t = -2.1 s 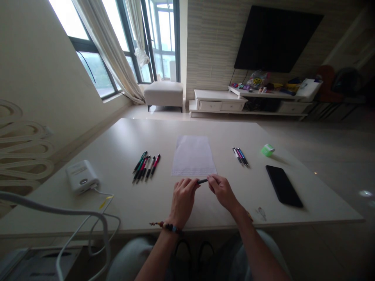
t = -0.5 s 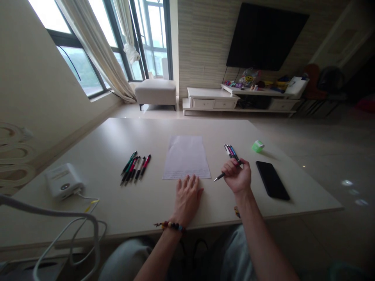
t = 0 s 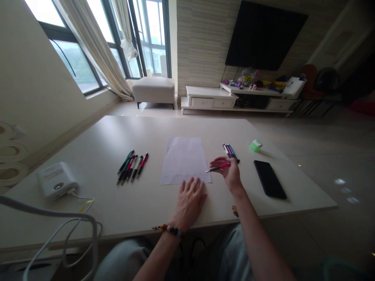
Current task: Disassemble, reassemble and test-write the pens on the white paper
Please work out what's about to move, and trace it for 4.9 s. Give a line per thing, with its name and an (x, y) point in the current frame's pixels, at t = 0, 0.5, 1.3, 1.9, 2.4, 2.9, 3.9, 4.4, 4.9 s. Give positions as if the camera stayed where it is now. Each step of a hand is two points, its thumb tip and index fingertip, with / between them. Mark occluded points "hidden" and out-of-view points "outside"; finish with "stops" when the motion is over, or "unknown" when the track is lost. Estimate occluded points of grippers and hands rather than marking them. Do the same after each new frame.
dark pink pen with black grip: (219, 167) (218, 166) (217, 166) (223, 163) (216, 169) (198, 161) (224, 150) (226, 155) (226, 155)
bright pink pen (barrel): (142, 165) (142, 165) (142, 165) (142, 165) (142, 165) (142, 165) (142, 165) (141, 162) (177, 164)
black pen grip and tip section: (139, 174) (139, 174) (139, 174) (139, 174) (139, 174) (139, 174) hidden hidden (174, 177)
left hand: (205, 195)/(206, 183) (204, 194)/(206, 184) (204, 195)/(206, 184) (204, 192)/(204, 181) (218, 194)/(219, 201) (204, 184)/(205, 186) (141, 171)/(137, 172) (141, 169)/(139, 170) (174, 174)/(178, 178)
right hand: (227, 157)/(218, 160) (208, 161)/(206, 165) (210, 167)/(207, 171) (216, 163)/(216, 156) (211, 170)/(213, 155) (202, 170)/(200, 167) (226, 152)/(226, 152) (205, 166)/(202, 166) (181, 172)/(176, 172)

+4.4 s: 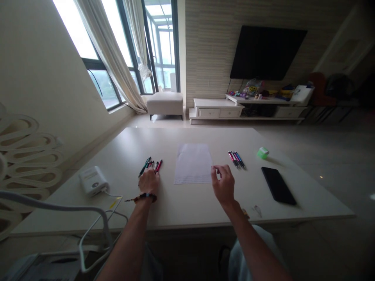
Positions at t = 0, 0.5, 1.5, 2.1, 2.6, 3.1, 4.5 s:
bright pink pen (barrel): (158, 166) (190, 167) (193, 181) (186, 180) (186, 182) (185, 182) (196, 192)
black pen grip and tip section: hidden (188, 178) (204, 178) (196, 179) (192, 182) (196, 180) (203, 172)
left hand: (158, 172)/(156, 173) (188, 175)/(190, 180) (191, 185)/(195, 181) (184, 182)/(188, 181) (184, 183)/(187, 183) (185, 183)/(188, 183) (198, 182)/(202, 187)
right hand: (214, 169)/(211, 169) (193, 173)/(189, 174) (194, 175)/(200, 187) (193, 177)/(195, 184) (193, 179)/(194, 185) (194, 180)/(195, 180) (206, 167)/(206, 161)

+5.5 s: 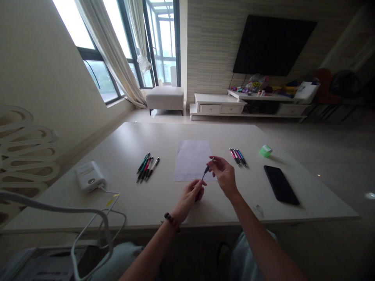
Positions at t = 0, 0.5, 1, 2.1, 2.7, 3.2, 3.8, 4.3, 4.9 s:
bright pink pen (barrel): (198, 190) (195, 188) (191, 188) (192, 191) (194, 191) (196, 189) (215, 185) (211, 186) (212, 182)
black pen grip and tip section: (207, 169) (213, 172) (212, 178) (197, 182) stops
thin pen ink refill: (203, 178) (199, 174) (193, 172) (192, 173) (215, 180) (211, 182) (207, 184) stops
left hand: (202, 181)/(206, 186) (199, 180)/(202, 184) (193, 178)/(196, 181) (195, 178)/(197, 182) (198, 180)/(200, 180) (197, 179)/(197, 178) (181, 172)/(181, 172) (163, 187)/(155, 202) (171, 187)/(169, 198)
right hand: (210, 164)/(210, 158) (211, 168)/(211, 168) (211, 180)/(210, 171) (208, 178)/(210, 182) (210, 171)/(211, 175) (200, 181)/(200, 187) (215, 182)/(217, 186) (222, 202)/(223, 212) (212, 185)/(214, 188)

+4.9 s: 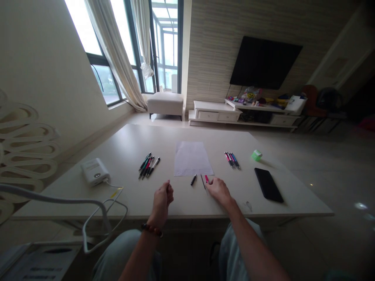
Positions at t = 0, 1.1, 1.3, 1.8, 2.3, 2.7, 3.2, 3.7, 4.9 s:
bright pink pen (barrel): (207, 180) (183, 181) (187, 183) (187, 184) (179, 183) (178, 183) (183, 186) stops
thin pen ink refill: (203, 182) (204, 169) (200, 170) (194, 174) (184, 169) (179, 169) (188, 176) stops
tiny metal pen spring: hidden hidden hidden hidden hidden (197, 179) (197, 169) (195, 171) (194, 172)
left hand: (172, 181)/(169, 191) (189, 180)/(191, 182) (192, 183)/(194, 183) (193, 184)/(195, 183) (182, 176)/(188, 176) (181, 176)/(186, 181) (186, 182)/(189, 187) stops
right hand: (207, 183)/(209, 186) (202, 173)/(202, 176) (201, 169)/(199, 172) (192, 177)/(191, 178) (200, 176)/(200, 174) (195, 181)/(195, 178) (197, 168)/(198, 167) (195, 170)/(196, 169) (194, 171)/(195, 170)

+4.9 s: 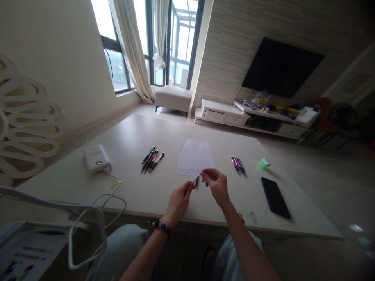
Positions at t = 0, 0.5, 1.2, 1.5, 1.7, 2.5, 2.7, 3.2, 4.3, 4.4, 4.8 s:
bright pink pen (barrel): (189, 187) (187, 185) (189, 186) (189, 185) (189, 185) (189, 186) (189, 184) (190, 185) (191, 186) (192, 185) (197, 183)
black pen grip and tip section: (197, 182) (197, 183) (207, 170) (205, 171) (205, 172) (195, 184) (195, 181) (196, 183) (198, 184) (199, 183) (203, 182)
left hand: (193, 184)/(195, 191) (191, 183)/(193, 187) (192, 185)/(194, 190) (191, 185)/(194, 190) (192, 185)/(194, 188) (192, 188)/(193, 187) (192, 187)/(193, 185) (192, 187)/(193, 186) (193, 188)/(194, 185) (194, 187)/(196, 185) (199, 186)/(199, 183)
right hand: (202, 173)/(202, 172) (198, 177)/(202, 182) (208, 170)/(206, 173) (206, 171)/(204, 175) (205, 172)/(204, 175) (197, 179)/(199, 189) (201, 178)/(203, 190) (202, 177)/(204, 191) (202, 178)/(207, 192) (203, 178)/(206, 191) (210, 176)/(211, 188)

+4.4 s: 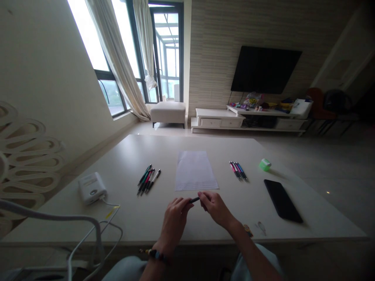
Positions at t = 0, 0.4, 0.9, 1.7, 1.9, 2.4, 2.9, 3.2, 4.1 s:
bright pink pen (barrel): (189, 202) (194, 199) (219, 182) (226, 167) (228, 170) (226, 171) (224, 171) (228, 172) (208, 182)
black pen grip and tip section: (196, 199) (200, 197) (210, 185) (219, 171) (219, 173) (217, 176) (216, 177) (219, 176) (211, 194)
left hand: (191, 204)/(194, 202) (196, 202)/(197, 199) (208, 195)/(214, 197) (216, 198)/(217, 187) (217, 198)/(218, 187) (217, 197)/(218, 186) (217, 197)/(218, 186) (216, 197)/(217, 187) (219, 201)/(218, 206)
right hand: (199, 193)/(204, 207) (206, 190)/(209, 203) (218, 183)/(216, 182) (229, 158)/(223, 164) (220, 166)/(219, 171) (218, 174)/(216, 177) (217, 174)/(215, 178) (219, 173)/(217, 173) (211, 197)/(212, 196)

